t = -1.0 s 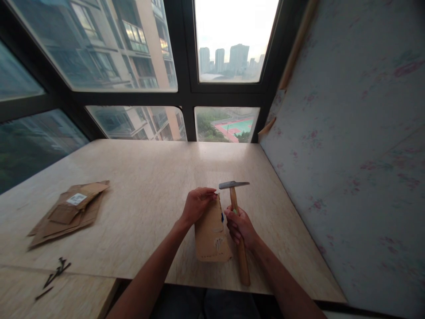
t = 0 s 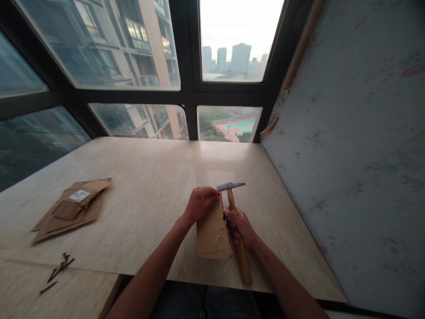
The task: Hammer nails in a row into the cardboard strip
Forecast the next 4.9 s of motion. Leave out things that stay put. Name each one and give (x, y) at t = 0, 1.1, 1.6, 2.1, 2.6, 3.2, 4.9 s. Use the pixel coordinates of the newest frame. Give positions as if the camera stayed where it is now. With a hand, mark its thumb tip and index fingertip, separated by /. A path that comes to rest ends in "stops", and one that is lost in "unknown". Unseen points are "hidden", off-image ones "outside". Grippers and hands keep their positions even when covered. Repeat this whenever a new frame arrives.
wooden-handled hammer: (235, 217) (252, 213) (254, 210) (252, 209) (253, 214) (251, 212) (248, 242)
dark nail: (48, 287) (48, 287) (48, 287) (48, 287) (48, 287) (48, 287) (53, 275)
left hand: (217, 196)/(220, 196) (218, 197)/(218, 194) (218, 197)/(218, 193) (217, 198)/(217, 192) (218, 198)/(217, 193) (217, 198)/(218, 191) (47, 283)/(55, 275)
right hand: (226, 209)/(229, 215) (243, 204)/(240, 210) (237, 205)/(243, 211) (236, 202)/(241, 208) (236, 206)/(239, 211) (236, 206)/(238, 210) (242, 252)/(243, 242)

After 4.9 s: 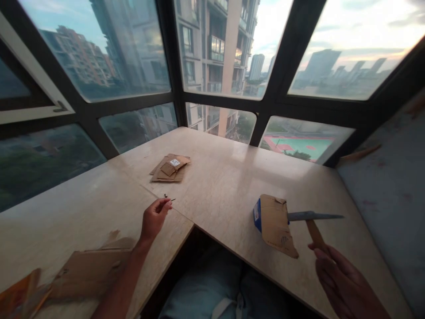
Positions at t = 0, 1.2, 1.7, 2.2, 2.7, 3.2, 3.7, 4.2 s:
wooden-handled hammer: (321, 248) (335, 239) (331, 237) (329, 235) (332, 229) (330, 230) stops
dark nail: (171, 200) (290, 199) stops
left hand: (171, 202)/(169, 201) (282, 197)/(286, 197) stops
right hand: (316, 252)/(310, 247) (325, 223)/(317, 227) (321, 221)/(314, 224) (317, 219)/(311, 222) (314, 213)/(308, 214) (310, 214)/(304, 214) stops

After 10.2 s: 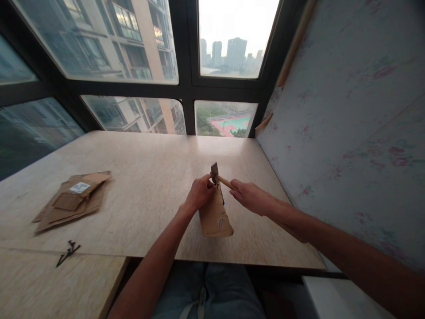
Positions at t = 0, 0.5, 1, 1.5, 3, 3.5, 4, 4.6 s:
wooden-handled hammer: (247, 196) (250, 192) (252, 198) (257, 204) hidden hidden hidden (274, 256)
dark nail: hidden hidden hidden hidden (61, 262) (46, 261) (93, 234) (206, 181)
left hand: (214, 187)/(216, 182) (214, 186)/(216, 180) (215, 186)/(215, 173) (207, 186)/(209, 174) (55, 264)/(63, 264) (58, 253)/(60, 254) (106, 231)/(104, 231) (208, 183)/(207, 181)
right hand: (232, 191)/(233, 193) (234, 187)/(235, 190) (235, 192)/(237, 195) (242, 196)/(242, 198) unknown

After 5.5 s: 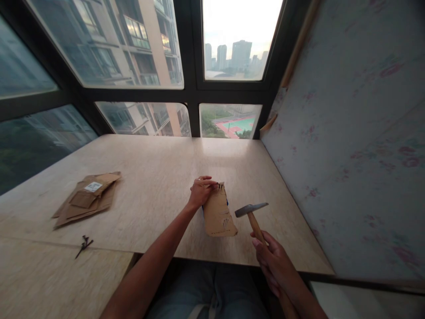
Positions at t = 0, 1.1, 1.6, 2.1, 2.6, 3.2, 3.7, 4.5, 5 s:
wooden-handled hammer: (262, 244) (257, 223) (255, 205) (247, 203) (247, 200) (247, 199) (250, 197) (247, 199) (246, 211)
right hand: (254, 237)/(250, 233) (244, 213)/(242, 210) (239, 194)/(238, 196) (229, 194)/(228, 195) (230, 194)/(229, 195) (233, 193)/(233, 195) (234, 192)/(234, 193) (234, 195)/(233, 195) (230, 203)/(235, 200)

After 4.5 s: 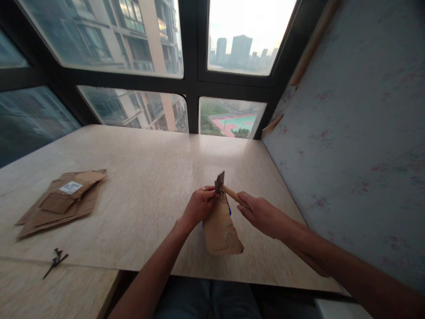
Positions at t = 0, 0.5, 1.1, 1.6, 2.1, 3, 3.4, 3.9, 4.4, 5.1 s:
wooden-handled hammer: (256, 211) (253, 224) (249, 219) (256, 215) (256, 207) (254, 207) (254, 207) (251, 206) (251, 208) (243, 205)
left hand: (218, 195)/(223, 198) (217, 194)/(222, 194) (217, 191)/(221, 190) (217, 192)/(221, 192) (218, 192)/(222, 194) (218, 193)/(223, 194) (218, 193)/(222, 193) (217, 194)/(222, 194) (217, 194)/(221, 197) (216, 193)/(219, 190)
right hand: (240, 205)/(238, 205) (235, 214)/(239, 210) (232, 208)/(240, 201) (242, 200)/(239, 201) (239, 199)/(237, 202) (236, 202)/(236, 205) (235, 201)/(235, 204) (236, 203)/(236, 205) (237, 203)/(237, 206) (228, 196)/(232, 191)

